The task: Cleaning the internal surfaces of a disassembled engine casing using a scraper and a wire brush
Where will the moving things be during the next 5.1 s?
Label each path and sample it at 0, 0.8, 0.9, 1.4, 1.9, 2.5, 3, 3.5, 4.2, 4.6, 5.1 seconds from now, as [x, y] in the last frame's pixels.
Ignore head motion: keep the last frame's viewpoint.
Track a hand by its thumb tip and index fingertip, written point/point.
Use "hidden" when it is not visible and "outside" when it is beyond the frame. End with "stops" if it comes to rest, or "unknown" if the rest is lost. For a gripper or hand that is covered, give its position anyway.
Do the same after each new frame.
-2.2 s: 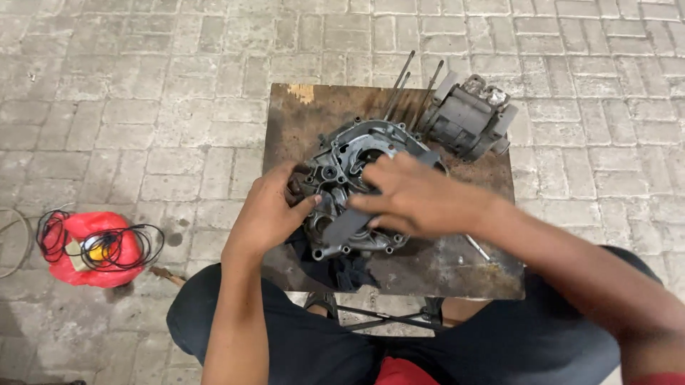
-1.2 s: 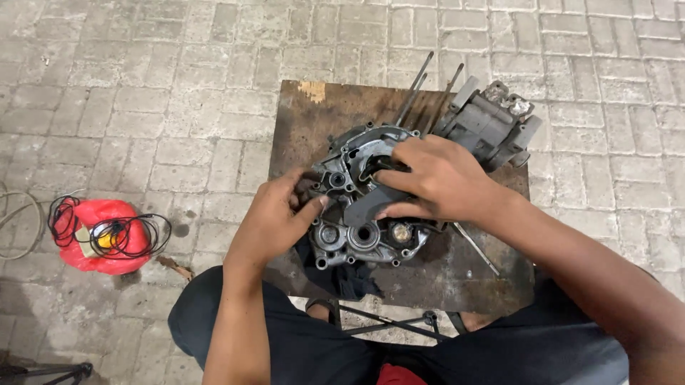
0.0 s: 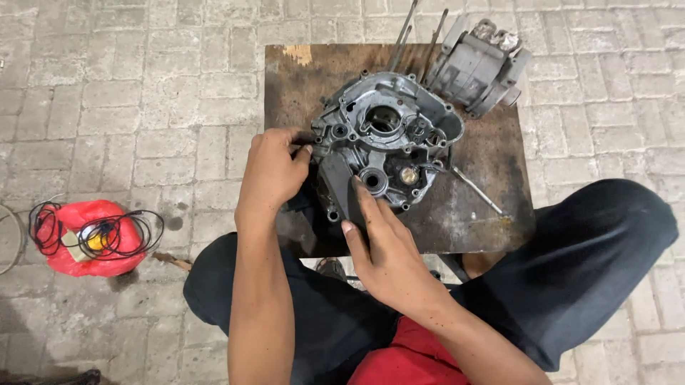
dark wire brush: [345, 195] [344, 188] [342, 168] [342, 165] [337, 176] [340, 171] [365, 223] [374, 223] [343, 197] [339, 200] [363, 228]
left hand: [308, 144]/[315, 142] [313, 146]/[306, 163] [314, 148]/[308, 161] [313, 147]/[308, 158] [309, 148]/[306, 162] [312, 152]/[310, 161] [307, 156]/[314, 142] [308, 153]/[317, 140] [313, 148]/[312, 145] [308, 154]/[310, 156] [308, 143]/[308, 147]
right hand: [348, 224]/[356, 176] [343, 220]/[357, 182] [343, 194]/[358, 157] [341, 194]/[355, 155] [335, 213]/[350, 170] [342, 201]/[352, 161] [374, 252]/[373, 205] [381, 252]/[379, 208] [352, 251]/[356, 199] [351, 254]/[349, 201] [370, 273]/[372, 219]

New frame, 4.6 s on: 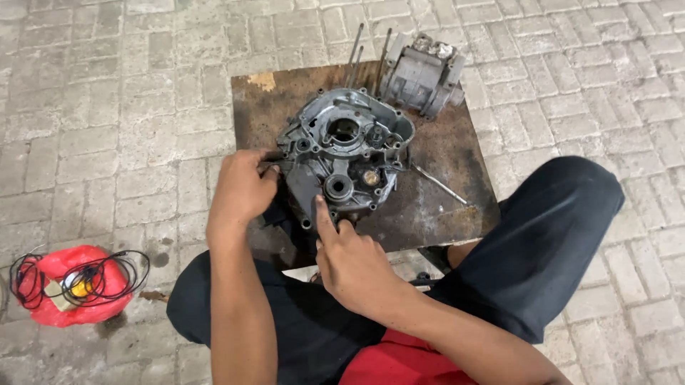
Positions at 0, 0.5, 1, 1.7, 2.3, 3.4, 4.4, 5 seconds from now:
dark wire brush: [308, 199] [332, 221] [358, 200] [342, 263] [392, 234] [390, 215] [374, 249] [399, 236]
left hand: [277, 162]/[280, 164] [276, 151]/[277, 156] [277, 151]/[280, 151] [284, 147]/[276, 150] [379, 208]/[378, 168] [375, 194]/[379, 177] [370, 195]/[370, 186] [376, 196]/[375, 185]
right hand: [325, 248]/[319, 199] [343, 262]/[340, 212] [363, 239]/[366, 187] [364, 284]/[356, 259] [390, 259]/[391, 237] [385, 224]/[408, 216] [365, 253]/[363, 241] [400, 238]/[407, 238]

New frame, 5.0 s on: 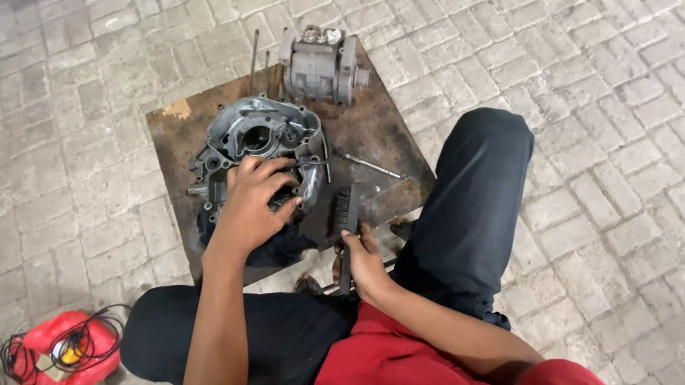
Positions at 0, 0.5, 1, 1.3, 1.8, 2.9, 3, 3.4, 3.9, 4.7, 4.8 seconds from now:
dark wire brush: [348, 227] [334, 213] [332, 212] [328, 230] [337, 188] [331, 181] [331, 189] [331, 202] [327, 229] [328, 220] [320, 236]
left hand: [298, 198]/[294, 188] [296, 199]/[293, 191] [296, 198]/[292, 189] [298, 204]/[295, 190] [299, 197]/[293, 188] [299, 201]/[303, 168] [301, 203]/[303, 169] [299, 203]/[302, 170] [297, 204]/[301, 170] [289, 211]/[299, 172] [284, 211]/[297, 169]
right hand: [345, 230]/[359, 227] [331, 221]/[346, 215] [324, 214]/[344, 202] [317, 241]/[331, 207] [324, 226]/[346, 198] [329, 211]/[346, 172] [326, 219]/[345, 179] [326, 234]/[345, 196] [327, 255]/[336, 216] [331, 241]/[339, 206] [328, 254]/[327, 219]

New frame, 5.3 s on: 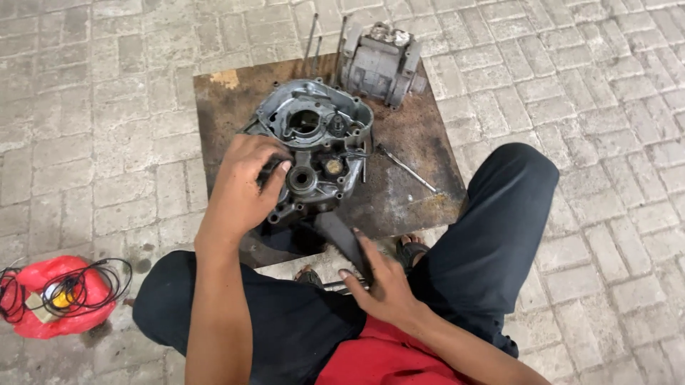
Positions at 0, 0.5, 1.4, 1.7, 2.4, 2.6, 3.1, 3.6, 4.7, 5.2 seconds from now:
dark wire brush: [345, 244] [373, 220] [406, 201] [413, 200] [414, 200] [399, 197] [380, 196] [355, 227] [374, 196] [367, 211]
thin metal rod: [364, 164] [364, 164] [372, 165] [375, 165] [382, 147] stops
left hand: [288, 162]/[287, 161] [324, 171]/[314, 161] [377, 149]/[380, 151] [384, 136]/[383, 111] [363, 126]/[336, 113] [348, 128]/[350, 110] [345, 157]/[356, 154] [344, 159]/[351, 150] [348, 156]/[352, 149] [352, 157]/[352, 147]
right hand: [341, 274]/[351, 231] [372, 243]/[377, 215] [400, 219]/[403, 205] [405, 220]/[409, 201] [405, 221]/[407, 206] [399, 218]/[406, 198] [370, 206]/[388, 185] [341, 228]/[375, 203] [360, 223]/[387, 186] [355, 237]/[383, 196]

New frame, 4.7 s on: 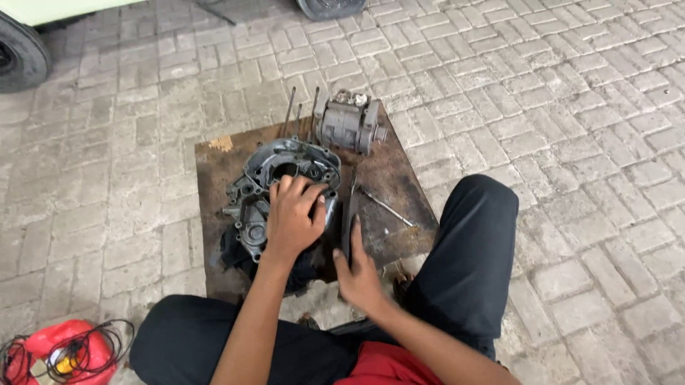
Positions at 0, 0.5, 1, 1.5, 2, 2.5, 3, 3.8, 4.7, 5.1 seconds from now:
dark wire brush: [349, 230] [341, 243] [347, 229] [352, 212] [365, 216] [352, 222] [353, 220] [363, 202] [344, 172] [355, 191]
left hand: [321, 196]/[325, 190] [323, 197]/[325, 189] [318, 197]/[325, 192] [312, 197]/[326, 189] [329, 204]/[325, 186] [321, 201]/[325, 189] [319, 194]/[322, 184] [333, 193]/[339, 158] [312, 169]/[311, 167] [312, 172]/[313, 159]
right hand: [338, 255]/[360, 220] [332, 268]/[355, 229] [342, 248]/[358, 219] [334, 224]/[356, 200] [354, 235]/[364, 214] [335, 234]/[361, 220] [340, 246]/[359, 216] [365, 254]/[377, 224] [357, 245]/[365, 207] [366, 247]/[371, 224]

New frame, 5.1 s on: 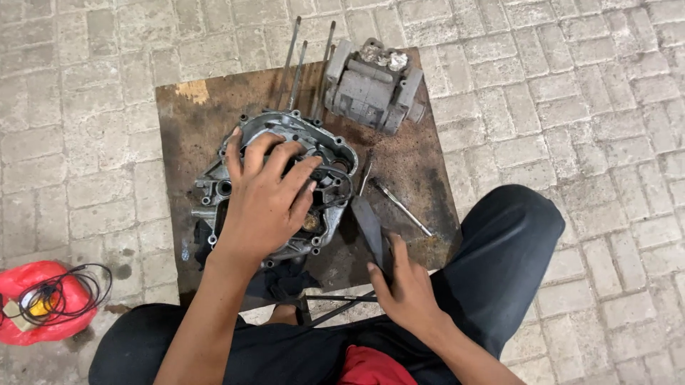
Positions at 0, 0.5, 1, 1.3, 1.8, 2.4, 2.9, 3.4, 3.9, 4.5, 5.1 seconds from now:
dark wire brush: [372, 235] [372, 236] [383, 260] [383, 260] [376, 262] [474, 173] [453, 127] [434, 125] [472, 127] [464, 129] [428, 163]
silver metal shaft with dark tip: [402, 207] [402, 207] [394, 206] [402, 215] [385, 241] [406, 191] [415, 171] [405, 176] [447, 169] [422, 176] [405, 192]
left hand: [313, 181]/[315, 161] [312, 185]/[326, 160] [335, 205]/[344, 179] [378, 246]/[373, 218] [386, 232]/[381, 248] [409, 198]/[418, 212] [414, 169]/[422, 190] [405, 178]/[408, 194] [445, 181]/[439, 181] [420, 183]/[415, 187] [406, 188]/[406, 205]
right hand: [370, 267]/[380, 236] [366, 265]/[381, 232] [394, 220]/[403, 208] [404, 222]/[408, 230] [355, 280]/[383, 244] [517, 172]/[487, 163] [458, 121]/[470, 131] [443, 120]/[460, 131] [482, 122]/[496, 135] [473, 121]/[471, 140] [431, 156]/[442, 167]

